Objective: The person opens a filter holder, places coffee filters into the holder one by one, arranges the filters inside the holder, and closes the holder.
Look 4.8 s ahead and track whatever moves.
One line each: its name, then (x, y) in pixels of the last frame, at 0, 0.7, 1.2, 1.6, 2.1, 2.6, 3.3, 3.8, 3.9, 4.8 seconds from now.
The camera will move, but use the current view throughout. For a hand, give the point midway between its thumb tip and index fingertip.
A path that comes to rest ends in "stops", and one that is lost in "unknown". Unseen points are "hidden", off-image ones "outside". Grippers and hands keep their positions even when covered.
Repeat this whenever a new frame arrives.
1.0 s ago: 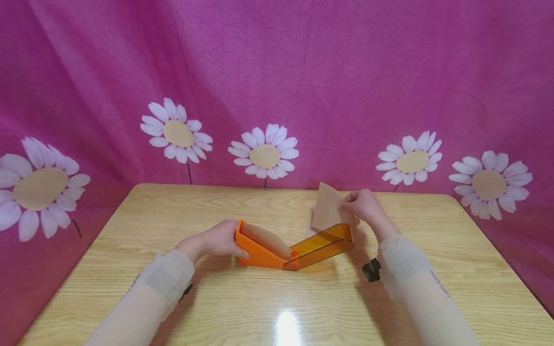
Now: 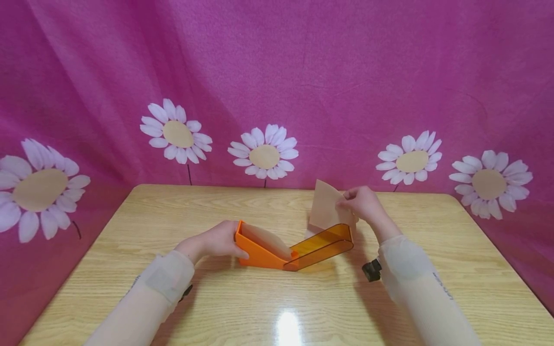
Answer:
brown paper coffee filter: (330, 208) (329, 204) (326, 199) (321, 196) (310, 197) (301, 201) (291, 206) (285, 213) (283, 214) (272, 233)
right hand: (340, 203) (339, 198) (334, 193) (332, 191) (321, 191) (312, 194) (302, 199) (296, 205) (295, 207) (285, 223)

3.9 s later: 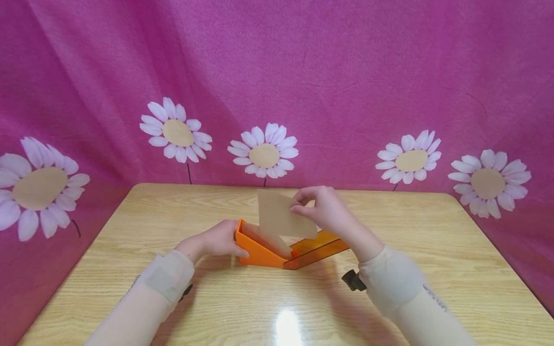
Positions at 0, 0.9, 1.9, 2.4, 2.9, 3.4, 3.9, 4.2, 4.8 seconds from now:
brown paper coffee filter: (283, 213) (272, 232) (267, 236) stops
right hand: (295, 206) (285, 222) (280, 231) (277, 235) (275, 238) (275, 238) (275, 239) (275, 240) (296, 211)

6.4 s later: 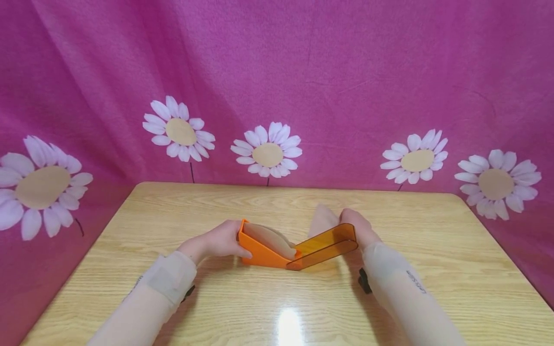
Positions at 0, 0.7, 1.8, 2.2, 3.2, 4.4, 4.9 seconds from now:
brown paper coffee filter: (326, 222) (327, 219) (329, 207) (329, 204) (325, 192) (306, 191) (298, 195)
right hand: (341, 228) (342, 228) (342, 213) (341, 209) (335, 194) (320, 196) (313, 199)

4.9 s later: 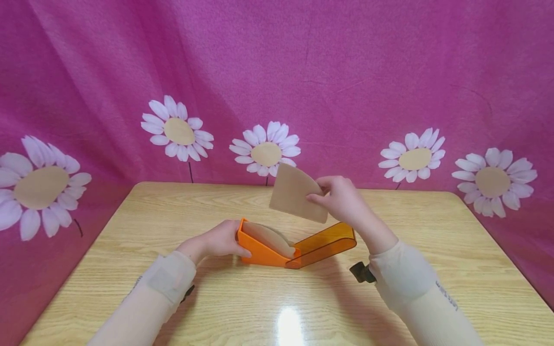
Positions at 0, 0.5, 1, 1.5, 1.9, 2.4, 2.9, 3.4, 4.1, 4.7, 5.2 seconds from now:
brown paper coffee filter: (296, 193) (288, 204) (280, 216) (273, 226) (271, 229) (267, 233) (266, 234) (266, 235) stops
right hand: (311, 198) (301, 207) (296, 216) (293, 223) (291, 225) (287, 231) (286, 235) (284, 236) (282, 241) stops

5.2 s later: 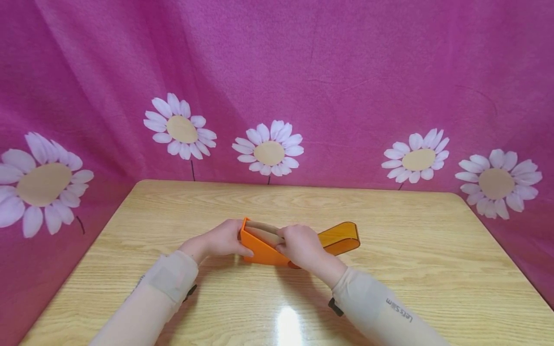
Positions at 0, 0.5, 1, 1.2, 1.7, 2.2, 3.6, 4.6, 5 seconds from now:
right hand: (281, 244) (284, 241) (304, 233) (315, 238) (336, 240) (333, 238) (309, 220) (287, 224) (281, 226)

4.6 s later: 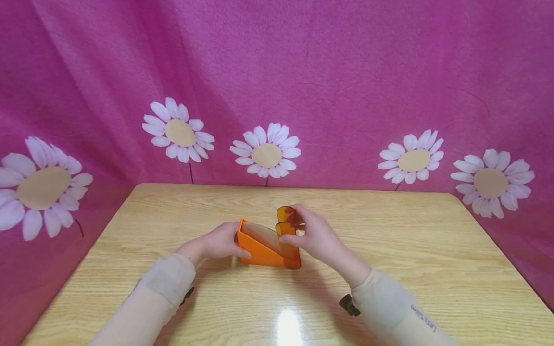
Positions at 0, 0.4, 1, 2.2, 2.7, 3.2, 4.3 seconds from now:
orange filter holder with translucent lid: (268, 250) (268, 249) (267, 247) (265, 246) (264, 245) (264, 246) (284, 231)
left hand: (259, 243) (259, 243) (260, 242) (259, 243) (260, 244) (260, 244) (277, 229)
right hand: (285, 224) (278, 227) (272, 231) (268, 233) (267, 235) (267, 236) (289, 221)

